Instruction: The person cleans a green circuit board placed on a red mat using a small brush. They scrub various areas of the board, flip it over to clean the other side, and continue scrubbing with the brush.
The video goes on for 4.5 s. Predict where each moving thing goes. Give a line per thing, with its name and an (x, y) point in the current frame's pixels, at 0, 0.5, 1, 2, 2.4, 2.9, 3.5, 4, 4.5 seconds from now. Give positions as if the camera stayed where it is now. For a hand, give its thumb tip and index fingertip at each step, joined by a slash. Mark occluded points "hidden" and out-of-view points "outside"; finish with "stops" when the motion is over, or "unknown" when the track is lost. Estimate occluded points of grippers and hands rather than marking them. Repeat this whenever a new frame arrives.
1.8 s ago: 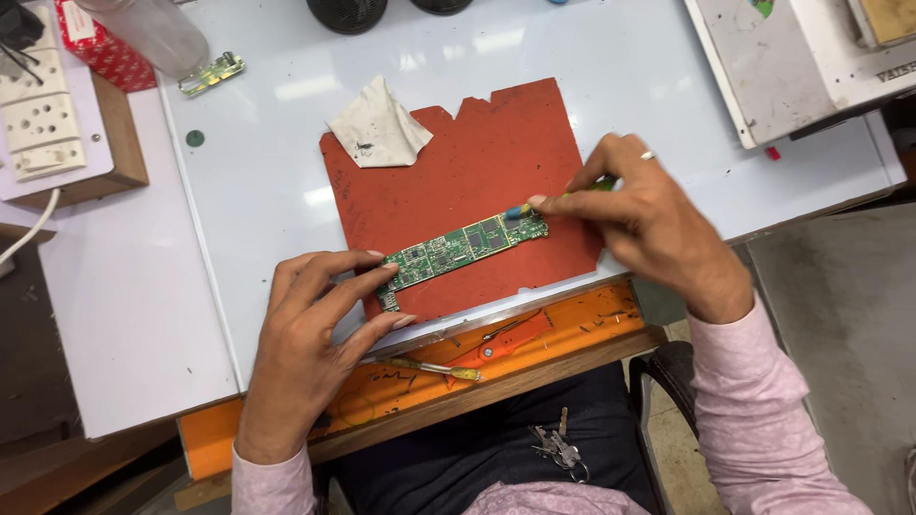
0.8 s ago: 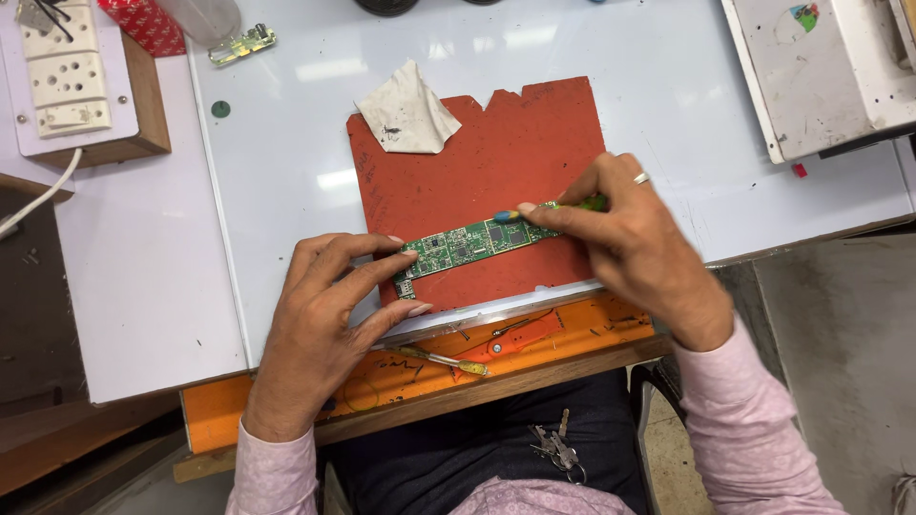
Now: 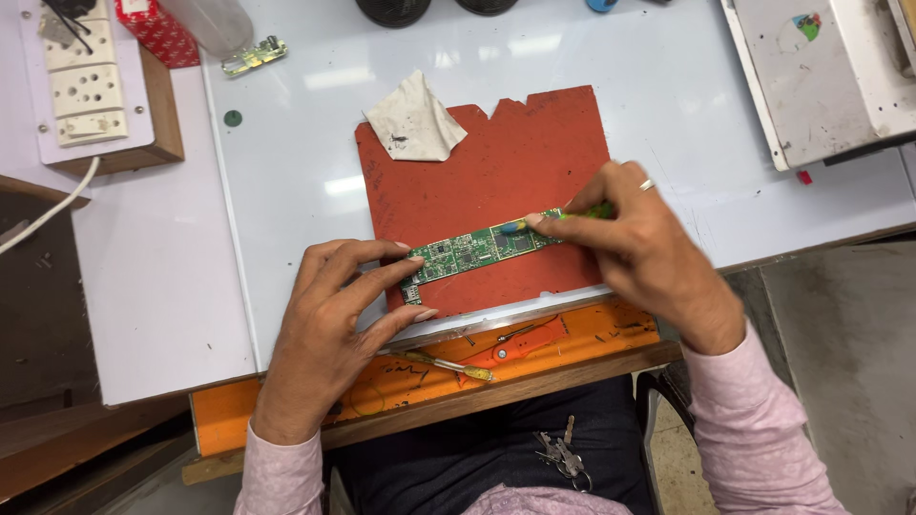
small green brush with blue head: (517, 226) (519, 237) (516, 250) (528, 242) (516, 248) (516, 237) (519, 224) (500, 241) (498, 250)
right hand: (570, 232)/(531, 229) (573, 240)/(530, 239) (570, 253)/(532, 253) (599, 232)/(544, 237) (604, 241)/(548, 239) (595, 229)/(538, 230) (593, 230)/(545, 225) (565, 248)/(512, 241) (569, 246)/(514, 252)

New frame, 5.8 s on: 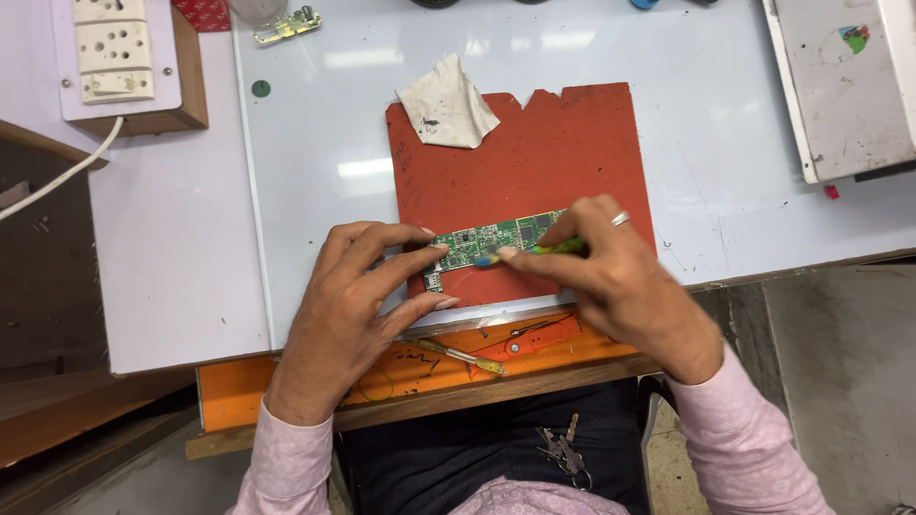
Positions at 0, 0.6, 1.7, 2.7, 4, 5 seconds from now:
small green brush with blue head: (491, 259) (486, 251) (465, 236) (459, 237) (458, 250) (472, 260)
right hand: (561, 255)/(510, 244) (563, 258)/(511, 243) (540, 256)/(492, 231) (535, 266)/(482, 235) (535, 280)/(482, 249) (528, 265)/(485, 260)

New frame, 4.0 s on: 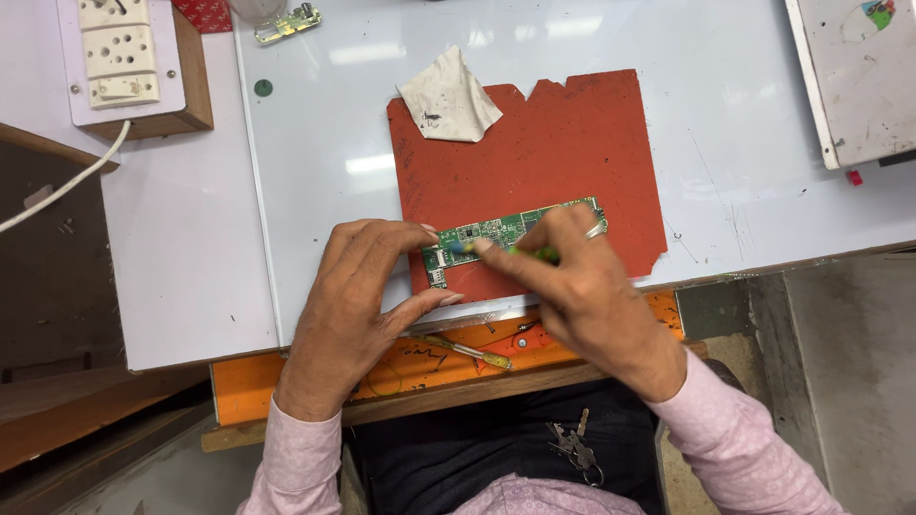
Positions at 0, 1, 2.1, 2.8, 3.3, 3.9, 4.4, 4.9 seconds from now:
small green brush with blue head: (462, 248) (476, 257) (488, 249) (496, 239) (496, 235) (490, 229) (495, 250) (490, 236)
left hand: (455, 305)/(429, 239) (454, 304)/(437, 261) stops
right hand: (542, 277)/(486, 246) (534, 261)/(489, 257) (559, 260)/(508, 246) (577, 261)/(525, 233) (576, 271)/(519, 231) (553, 269)/(508, 230) (519, 325)/(505, 265) (504, 303)/(501, 246)

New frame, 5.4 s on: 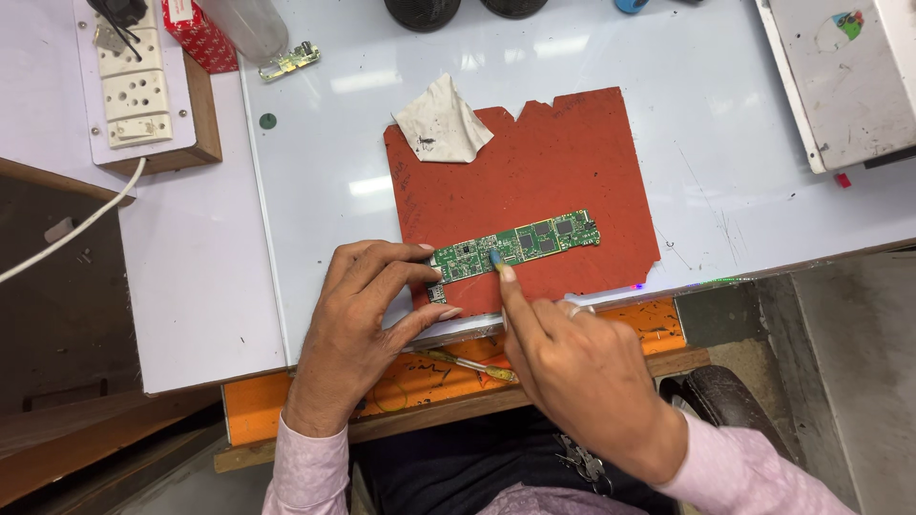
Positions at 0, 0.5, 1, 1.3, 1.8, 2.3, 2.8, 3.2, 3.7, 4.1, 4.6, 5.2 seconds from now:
small green brush with blue head: (498, 262) (506, 261) (519, 249) (526, 243) (535, 250) (542, 237) (554, 226) (559, 242) (554, 244) (547, 243) (536, 259) (523, 249)
right hand: (509, 317)/(503, 262) (527, 324)/(519, 274) (528, 314)/(527, 260) (542, 312)/(537, 255) (541, 314)/(534, 251) (554, 305)/(551, 249) (561, 292)/(564, 238) (569, 312)/(568, 249) (562, 315)/(565, 258) (562, 316)/(558, 253) (546, 327)/(541, 260) (535, 324)/(530, 261)

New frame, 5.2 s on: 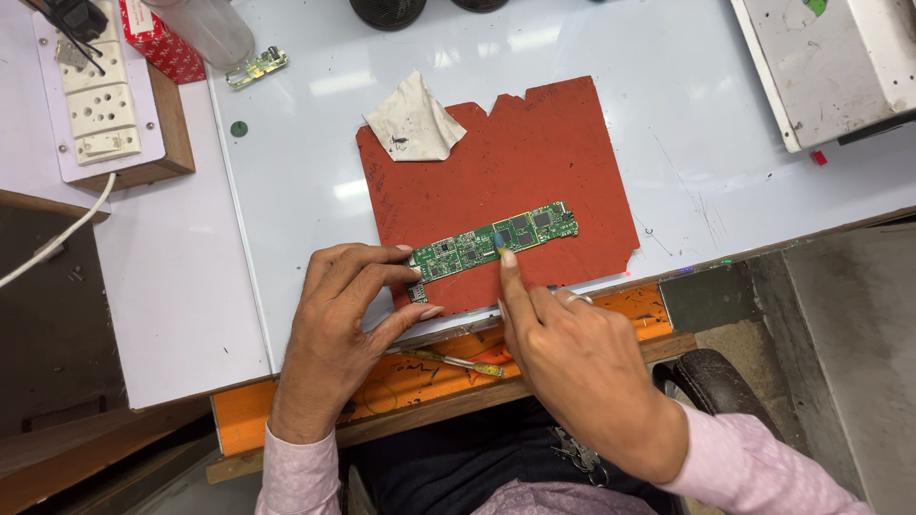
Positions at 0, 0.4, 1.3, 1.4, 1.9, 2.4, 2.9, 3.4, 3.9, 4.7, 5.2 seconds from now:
small green brush with blue head: (501, 245) (491, 246) (470, 257) (467, 258) (453, 254) (454, 267) (444, 264) (430, 261) (422, 274) (427, 280) (447, 269)
right hand: (516, 319)/(509, 257) (511, 320)/(504, 260) (489, 326)/(481, 264) (491, 326)/(480, 265) (473, 319)/(462, 259) (481, 329)/(465, 270) (473, 326)/(457, 273) (458, 329)/(438, 272) (455, 337)/(435, 277) (457, 354)/(439, 286) (468, 339)/(451, 278)

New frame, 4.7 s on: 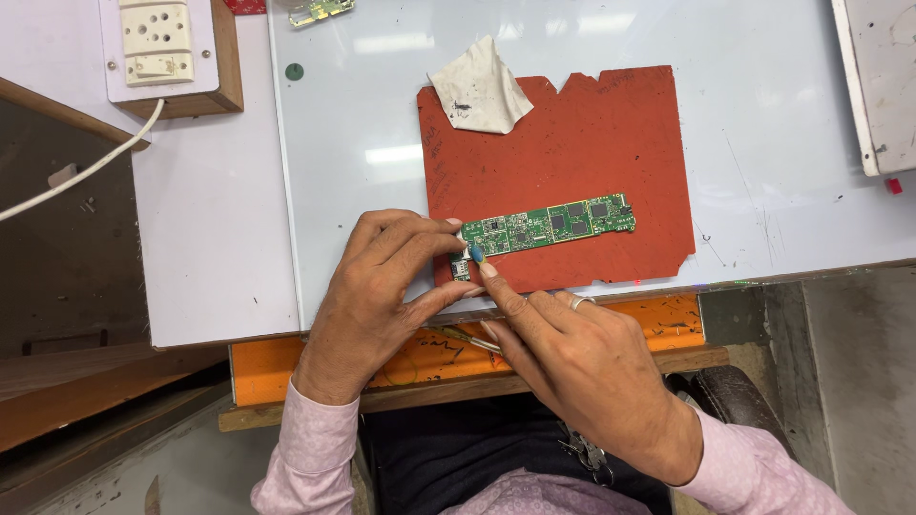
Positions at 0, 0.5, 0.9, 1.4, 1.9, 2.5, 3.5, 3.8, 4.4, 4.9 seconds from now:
small green brush with blue head: (477, 256) (500, 247) (495, 224) (498, 246) (495, 250) (495, 247) (503, 225) (492, 244) (480, 258) (494, 242)
right hand: (497, 336)/(490, 264) (510, 323)/(505, 257) (512, 297)/(502, 235) (514, 307)/(502, 246) (512, 306)/(498, 244) (512, 306)/(500, 245) (513, 296)/(506, 236) (513, 301)/(497, 241) (495, 302)/(483, 242) (512, 300)/(499, 237)

